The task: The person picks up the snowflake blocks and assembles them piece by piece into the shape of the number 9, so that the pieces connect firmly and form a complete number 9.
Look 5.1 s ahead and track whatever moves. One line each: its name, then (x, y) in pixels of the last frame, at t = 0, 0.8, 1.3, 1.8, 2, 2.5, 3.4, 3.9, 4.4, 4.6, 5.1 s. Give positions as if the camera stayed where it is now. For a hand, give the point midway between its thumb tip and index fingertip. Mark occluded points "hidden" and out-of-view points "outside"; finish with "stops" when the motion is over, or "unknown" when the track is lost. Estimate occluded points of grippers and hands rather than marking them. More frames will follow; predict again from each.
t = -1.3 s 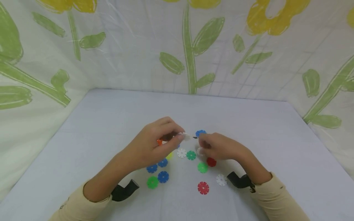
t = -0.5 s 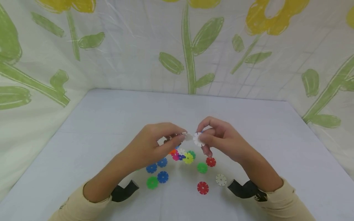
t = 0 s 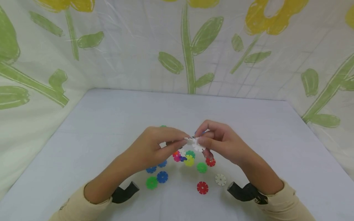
multicolored snowflake block assembly: (177, 150) (176, 156) (168, 149) (167, 146) (167, 145) (168, 146) (172, 154) (165, 142) (159, 136) (158, 135) (165, 141)
white snowflake block: (197, 145) (191, 146) (183, 138) (181, 136) (180, 135) (181, 136) (180, 143) (171, 129) (159, 125) (157, 124) hidden
white snowflake block: (182, 152) (182, 152) (182, 152) (180, 155) (182, 152) (192, 136) (187, 139) (179, 127) (167, 122) (167, 123) (168, 128)
left hand: (185, 144) (188, 150) (181, 141) (179, 138) (178, 137) (179, 139) (182, 144) (173, 132) (164, 126) (166, 127) (168, 132)
right hand: (196, 142) (191, 141) (185, 153) (179, 157) (179, 156) (189, 142) (188, 147) (190, 145) (214, 182) (215, 183) (211, 179)

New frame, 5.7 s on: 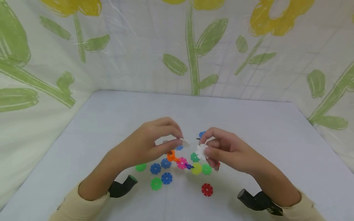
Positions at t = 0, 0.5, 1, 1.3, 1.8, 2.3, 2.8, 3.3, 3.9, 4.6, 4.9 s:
multicolored snowflake block assembly: (176, 155) (179, 158) (180, 159) (182, 163) (187, 157) (185, 160) (183, 157) (184, 154) (183, 161) (186, 157) (176, 144)
white snowflake block: (183, 142) (186, 143) (188, 147) (189, 152) hidden hidden hidden hidden hidden hidden hidden
white snowflake block: (202, 152) (199, 150) (200, 151) (200, 154) (196, 152) (192, 148) (191, 146) (191, 145) (192, 152) (192, 150) hidden
red snowflake block: (217, 165) (217, 165) (217, 165) (217, 165) (217, 165) (217, 165) (214, 162) (205, 149) (204, 151) (205, 150) (195, 136)
left hand: (178, 145) (181, 148) (184, 153) (187, 156) (196, 155) (194, 150) (194, 149) (193, 149) (196, 155) (194, 153) (186, 141)
right hand: (202, 150) (197, 148) (198, 149) (198, 153) (196, 148) (213, 165) (213, 164) (203, 155) (200, 157) (196, 162) (203, 182)

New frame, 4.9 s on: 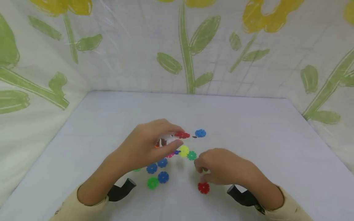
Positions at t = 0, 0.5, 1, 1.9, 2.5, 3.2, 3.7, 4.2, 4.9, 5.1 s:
multicolored snowflake block assembly: (170, 143) (164, 144) (165, 149) (177, 156) (180, 152) (173, 153) (174, 151) (171, 156) (176, 164) (180, 154)
red snowflake block: (183, 135) (171, 133) (173, 136) (180, 142) (178, 138) (168, 135) (167, 135) (168, 138) (172, 148) (171, 145)
red snowflake block: (204, 187) (200, 188) (183, 164) (190, 147) (188, 143) (181, 137) (180, 138) (179, 139) (182, 147) (181, 145)
light green snowflake block: (200, 168) (200, 168) (200, 168) (200, 168) (200, 168) (200, 168) (197, 167) (196, 139) (189, 147) (189, 144)
left hand: (180, 140) (170, 138) (172, 141) (179, 145) (186, 145) (181, 141) (180, 142) (182, 142) (188, 149) (186, 146)
right hand: (199, 180) (196, 191) (178, 162) (188, 144) (188, 138) (199, 162) (197, 166) (197, 144) (191, 153) (189, 150)

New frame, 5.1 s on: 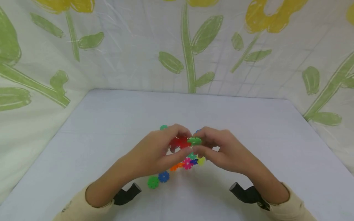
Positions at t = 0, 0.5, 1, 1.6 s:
red snowflake block: (184, 143) (173, 138) (171, 140) (169, 139)
light green snowflake block: (195, 141) (185, 136) stops
teal green snowflake block: (192, 156) (192, 156) (194, 159) (199, 140)
left hand: (188, 145) (181, 141) stops
right hand: (191, 149) (192, 150) (196, 160) (199, 137)

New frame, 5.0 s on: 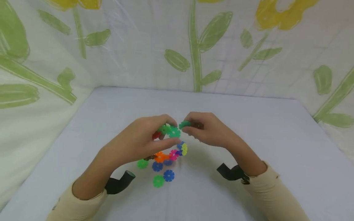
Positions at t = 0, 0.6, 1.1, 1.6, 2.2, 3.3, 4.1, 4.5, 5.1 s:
multicolored snowflake block assembly: (165, 145) (175, 148) (176, 155) (171, 132) (178, 135) (167, 118) (172, 137) (167, 146) (159, 139)
red snowflake block: (158, 134) (162, 139) (154, 131) (144, 122) (156, 130) hidden hidden hidden hidden
light green snowflake block: (165, 130) (169, 132) (171, 137) (150, 114) (164, 122) (140, 107) hidden hidden hidden
teal green snowflake block: (174, 133) (179, 135) (180, 140) (160, 110) (173, 117) hidden hidden hidden hidden
teal green snowflake block: (185, 125) (193, 133) (191, 139) (172, 108) (183, 116) (157, 94) hidden hidden hidden
left hand: (175, 138) (180, 140) (181, 145) (166, 110) (180, 116) (154, 97) (181, 137) (179, 140) (164, 131)
right hand: (181, 132) (189, 143) (187, 148) (191, 131) (193, 126) (189, 125) (180, 138) (178, 135) (181, 143)

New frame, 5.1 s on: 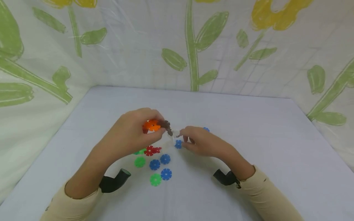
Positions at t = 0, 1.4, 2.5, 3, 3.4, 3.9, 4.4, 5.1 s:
multicolored snowflake block assembly: (156, 138) (169, 137) (169, 141) (149, 134) (146, 136) (150, 139) (155, 141) (155, 147)
blue snowflake block: (179, 144) (191, 132) (187, 132) (162, 124) (160, 127) (165, 131) (169, 131) (170, 138)
blue snowflake block: (206, 130) (206, 130) (206, 130) (206, 130) (203, 131) (199, 124) (182, 129) (180, 139)
left hand: (161, 130) (177, 136) (177, 137) (160, 130) (157, 133) (163, 136) (167, 136) (168, 143)
right hand: (178, 142) (189, 133) (186, 133) (196, 123) (203, 131) (196, 126) (180, 133) (176, 143)

